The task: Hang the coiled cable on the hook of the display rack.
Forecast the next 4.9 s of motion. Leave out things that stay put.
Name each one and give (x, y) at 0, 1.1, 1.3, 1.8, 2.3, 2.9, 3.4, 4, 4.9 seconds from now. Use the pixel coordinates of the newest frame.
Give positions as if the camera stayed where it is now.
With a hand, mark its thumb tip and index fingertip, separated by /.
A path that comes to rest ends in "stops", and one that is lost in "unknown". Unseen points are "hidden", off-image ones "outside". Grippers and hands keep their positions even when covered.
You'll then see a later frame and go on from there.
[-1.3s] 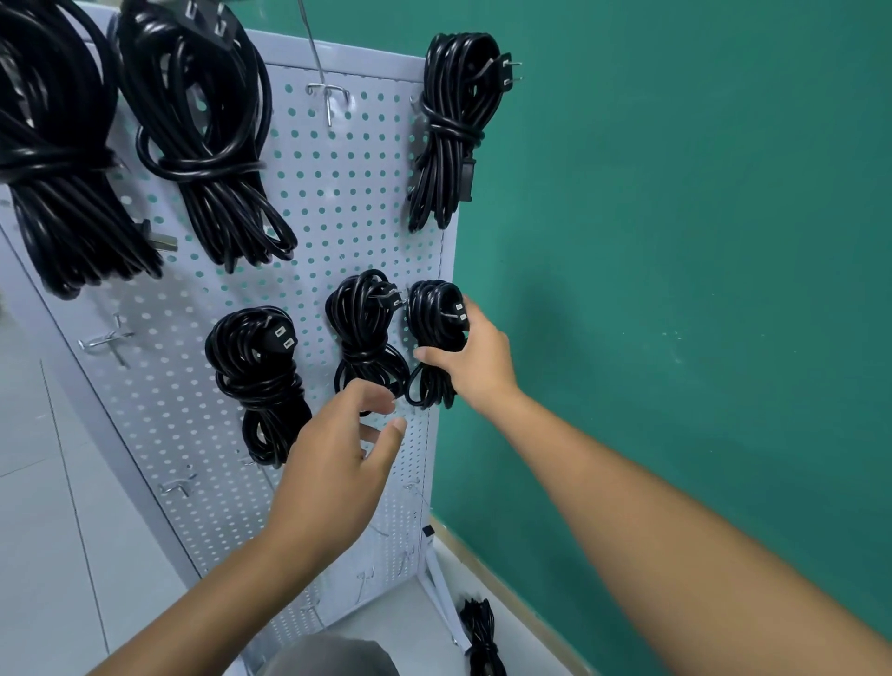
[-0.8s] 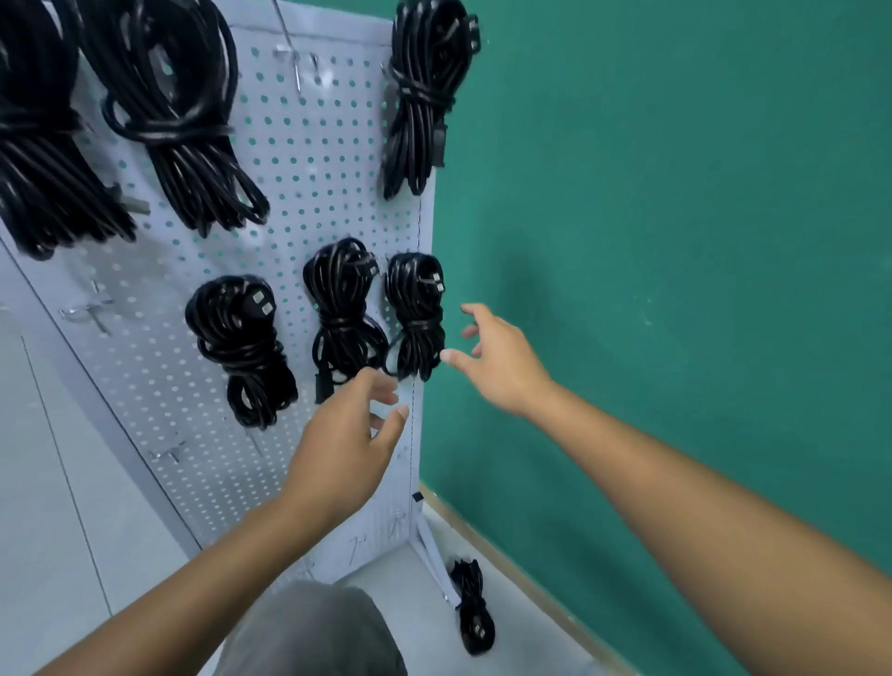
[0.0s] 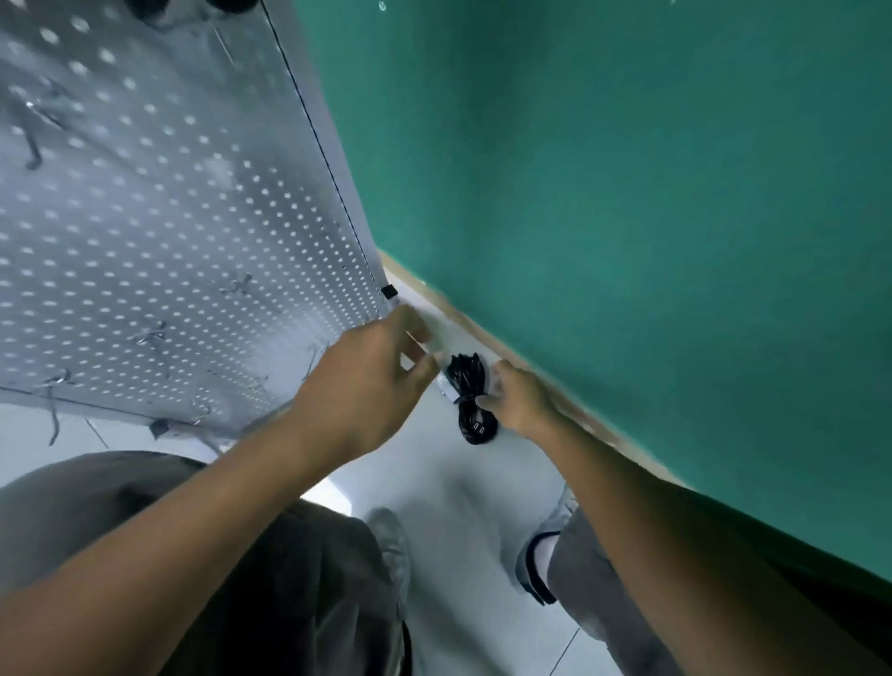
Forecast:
coiled black power cable: (471, 399) (472, 385) (468, 356) (388, 377) hidden outside outside (19, 302) (55, 212)
left hand: (444, 348)/(431, 338) (442, 332)/(431, 337) (443, 317)/(430, 318) (293, 266)/(293, 237) unknown
right hand: (478, 401)/(495, 376) (468, 397)/(477, 392) (461, 373)/(465, 360) (416, 408)/(439, 323) unknown

